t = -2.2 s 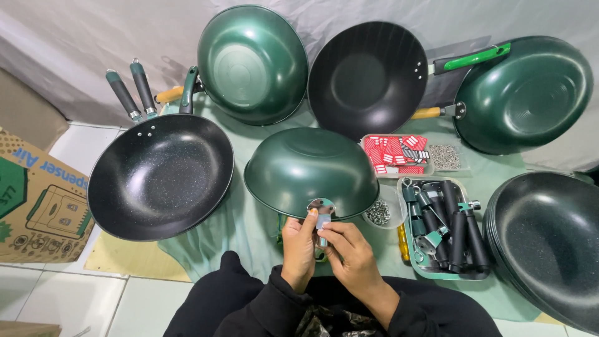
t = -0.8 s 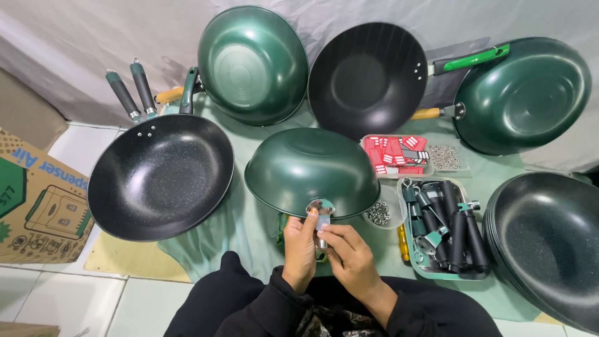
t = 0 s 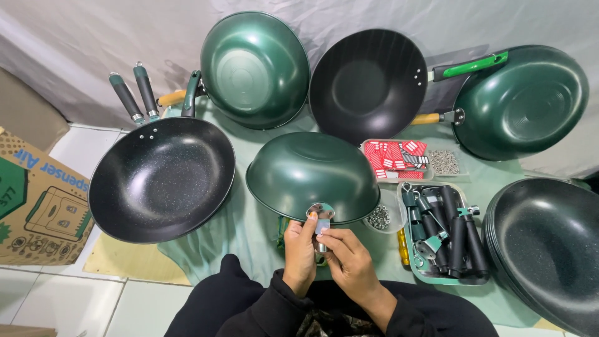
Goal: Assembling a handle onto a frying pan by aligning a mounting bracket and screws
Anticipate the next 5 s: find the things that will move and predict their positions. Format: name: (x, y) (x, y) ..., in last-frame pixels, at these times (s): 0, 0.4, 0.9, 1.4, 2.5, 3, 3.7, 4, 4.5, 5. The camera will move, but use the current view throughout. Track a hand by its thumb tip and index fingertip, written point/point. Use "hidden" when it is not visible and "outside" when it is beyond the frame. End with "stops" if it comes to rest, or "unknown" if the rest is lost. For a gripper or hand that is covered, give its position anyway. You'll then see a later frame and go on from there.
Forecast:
metal handle mounting bracket: (322, 221) (343, 206) (344, 207) (323, 218) (407, 189) (331, 210) (325, 217) (325, 217) (326, 217) (365, 199)
left hand: (314, 213)/(326, 214) (309, 214)/(314, 220) (318, 218)/(316, 217) (315, 213)/(313, 221) (311, 215)/(313, 218) (310, 211)/(312, 221) (319, 211)/(325, 212) (315, 212)/(309, 224) (316, 211)/(317, 215) (309, 212)/(320, 213)
right hand: (323, 247)/(319, 239) (340, 231)/(343, 221) (342, 232)/(345, 220) (328, 245)/(322, 237) (431, 205)/(422, 195) (336, 241)/(334, 230) (324, 244)/(325, 231) (321, 247)/(326, 229) (323, 245)/(324, 234) (365, 221)/(367, 214)

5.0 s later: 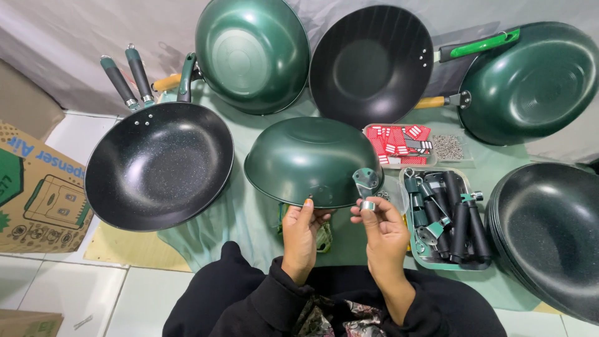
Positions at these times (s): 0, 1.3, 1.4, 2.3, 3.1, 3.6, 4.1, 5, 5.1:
metal handle mounting bracket: (366, 186) (345, 196) (355, 190) (322, 209) (323, 209) (323, 209) (323, 209) (321, 207) (318, 207)
left hand: (309, 200)/(320, 200) (313, 202)/(321, 207) (313, 202)/(316, 211) (318, 200)/(318, 206) (319, 201)/(312, 213) (319, 201)/(312, 213) (319, 201)/(310, 214) (317, 198)/(326, 206) (315, 198)/(322, 200)
right hand: (366, 209)/(368, 201) (341, 221)/(344, 214) (355, 214)/(355, 208) (320, 237)/(320, 228) (319, 236)/(322, 227) (318, 237)/(320, 228) (319, 237)/(321, 228) (322, 245)/(318, 223) (339, 237)/(336, 217)

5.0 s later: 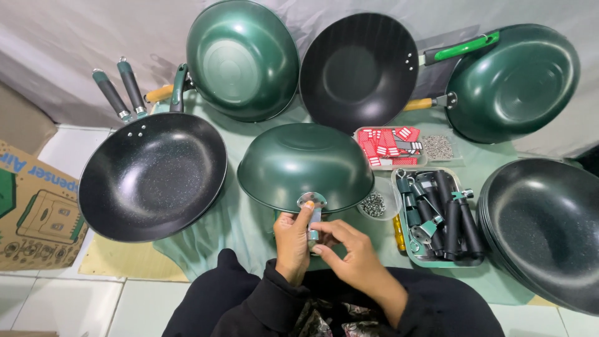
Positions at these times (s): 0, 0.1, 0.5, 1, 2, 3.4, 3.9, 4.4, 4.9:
small metal screw: hidden hidden hidden hidden hidden hidden hidden (375, 180) (353, 220)
left hand: (310, 202)/(319, 210) (308, 202)/(315, 204) (308, 203)/(313, 203) (303, 202)/(308, 205) (304, 203)/(306, 202) (303, 203)/(305, 206) (304, 204)/(309, 201) stops
right hand: (315, 248)/(311, 227) (332, 240)/(328, 220) (400, 172)/(396, 167) (385, 199)/(379, 201) (378, 199)/(377, 195) (381, 199)/(375, 199) (370, 195)/(369, 199) (382, 185)/(376, 185) (360, 224)/(354, 220)

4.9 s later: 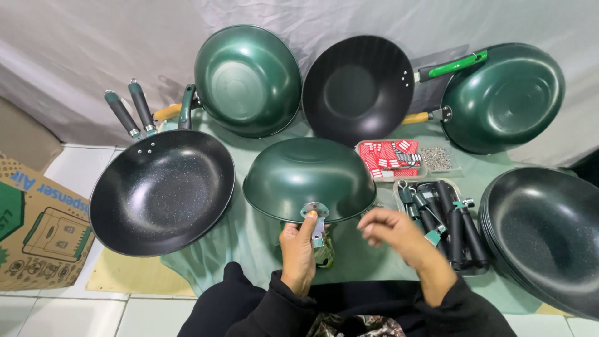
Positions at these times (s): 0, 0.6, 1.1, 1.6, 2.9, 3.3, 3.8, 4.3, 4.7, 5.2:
small metal screw: (359, 228) hidden hidden (322, 215) stops
left hand: (312, 212)/(317, 212) (313, 214)/(311, 224) (312, 212)/(315, 209) (311, 214)/(313, 221) (317, 214)/(313, 217) (319, 214)/(318, 214) (315, 215)/(319, 211) (314, 214)/(315, 214) (314, 214)/(316, 214) (314, 215)/(316, 210)
right hand: (367, 232)/(361, 228) (321, 227)/(325, 217) (318, 221)/(322, 214) (322, 217)/(324, 201) (340, 234)/(335, 214) (344, 242)/(345, 214) (396, 232)/(411, 203) (388, 198)/(382, 193) (387, 209)/(378, 207) (385, 207)/(379, 208)

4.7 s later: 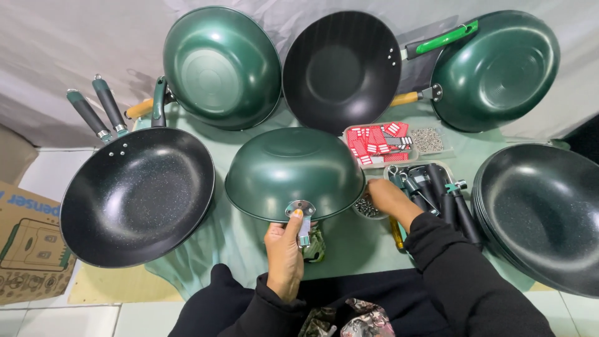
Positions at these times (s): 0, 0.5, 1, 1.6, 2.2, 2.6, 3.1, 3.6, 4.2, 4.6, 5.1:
small metal nut: hidden hidden hidden (352, 178) (308, 212) stops
right hand: (378, 196)/(369, 195) (375, 194)/(369, 196) (371, 193)/(370, 187) (358, 182)/(353, 176) (316, 213)/(311, 211) (315, 212)/(311, 209) (311, 215)/(312, 209) (312, 219)/(310, 205) (312, 215)/(313, 209) (315, 216)/(314, 205) (316, 215)/(312, 210)

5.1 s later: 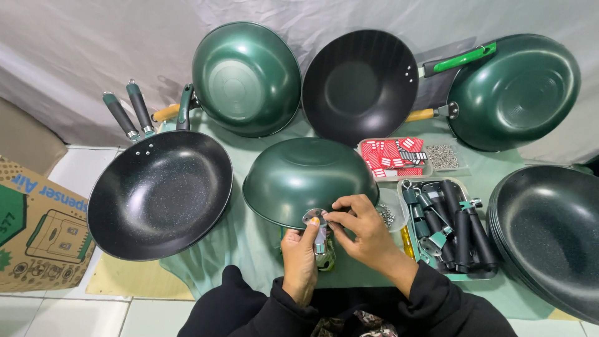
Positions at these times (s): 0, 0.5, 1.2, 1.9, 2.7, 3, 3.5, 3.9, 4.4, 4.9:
right hand: (332, 222)/(328, 217) (331, 222)/(333, 214) (330, 225)/(328, 215) (331, 223)/(331, 218) (333, 225)/(331, 218) (333, 223)/(331, 219) (329, 224)/(335, 219) (341, 214)/(340, 210) (334, 223)/(330, 218) (330, 222)/(336, 219)

